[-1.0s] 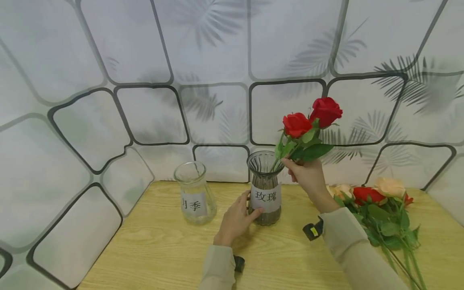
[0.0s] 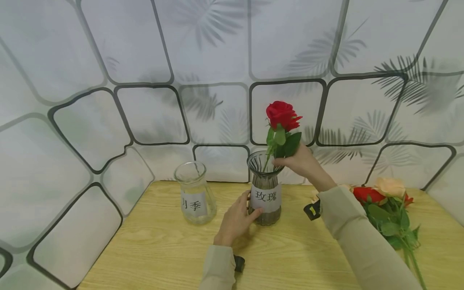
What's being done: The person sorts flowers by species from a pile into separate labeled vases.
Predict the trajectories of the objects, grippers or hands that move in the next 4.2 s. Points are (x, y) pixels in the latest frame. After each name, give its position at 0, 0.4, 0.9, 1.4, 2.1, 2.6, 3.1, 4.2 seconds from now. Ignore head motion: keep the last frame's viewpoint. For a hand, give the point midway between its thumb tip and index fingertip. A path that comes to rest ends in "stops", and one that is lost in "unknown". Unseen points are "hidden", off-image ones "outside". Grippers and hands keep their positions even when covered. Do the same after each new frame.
small dark red rose: (277, 134) (257, 154) stops
right hand: (276, 151) (272, 154) (278, 163) (300, 174) (327, 176) (340, 179) (352, 184) (385, 195)

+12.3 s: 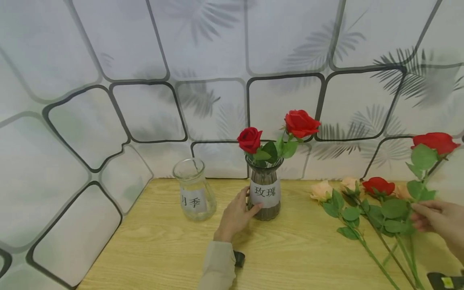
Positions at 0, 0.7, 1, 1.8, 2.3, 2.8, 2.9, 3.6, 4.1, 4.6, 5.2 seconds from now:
large bright red rose: (420, 184) (424, 187) (416, 183) (405, 174) (399, 166) (388, 162) (384, 161) (373, 153) (369, 134) (346, 135) (301, 136)
right hand: (410, 205) (390, 195) (383, 188) (368, 176) (363, 168) (347, 165) (343, 165) (319, 159) (318, 150) (296, 153) (275, 165)

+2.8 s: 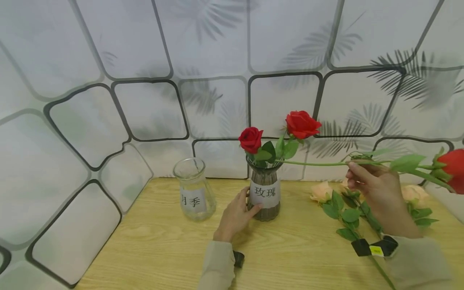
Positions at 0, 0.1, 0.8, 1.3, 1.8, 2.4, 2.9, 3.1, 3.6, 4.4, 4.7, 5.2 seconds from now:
large bright red rose: (388, 163) (384, 162) (373, 154) (370, 135) (347, 136) (301, 136) (300, 148) (293, 142) (281, 149) stops
right hand: (347, 166) (343, 165) (320, 159) (318, 150) (297, 153) (275, 164) (283, 161) (282, 165) (288, 167) (328, 179) (337, 186) (356, 196)

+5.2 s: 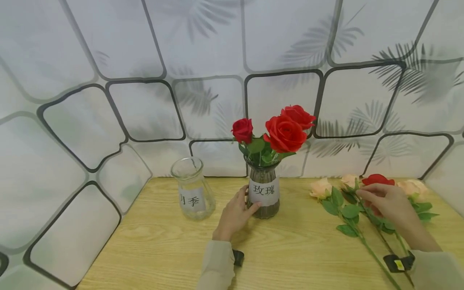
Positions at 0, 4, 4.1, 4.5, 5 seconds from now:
large bright red rose: (380, 185) (425, 186) (425, 186) (420, 187) (406, 184)
right hand: (355, 192) (411, 205) (409, 205) (396, 197) (383, 195)

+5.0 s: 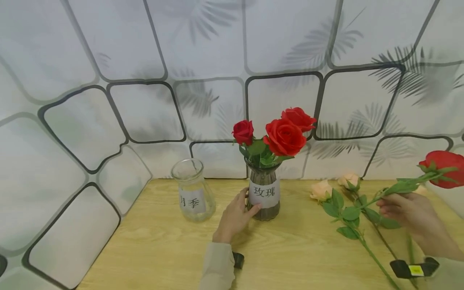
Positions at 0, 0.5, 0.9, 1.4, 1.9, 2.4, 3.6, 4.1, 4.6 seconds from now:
large bright red rose: (406, 185) (397, 179) (389, 175) (382, 171) (375, 167) (366, 165) (350, 153) (333, 140) (311, 136)
right hand: (384, 196) (372, 187) (366, 184) (356, 176) (347, 172) (339, 168) (306, 156) (293, 152) (281, 162)

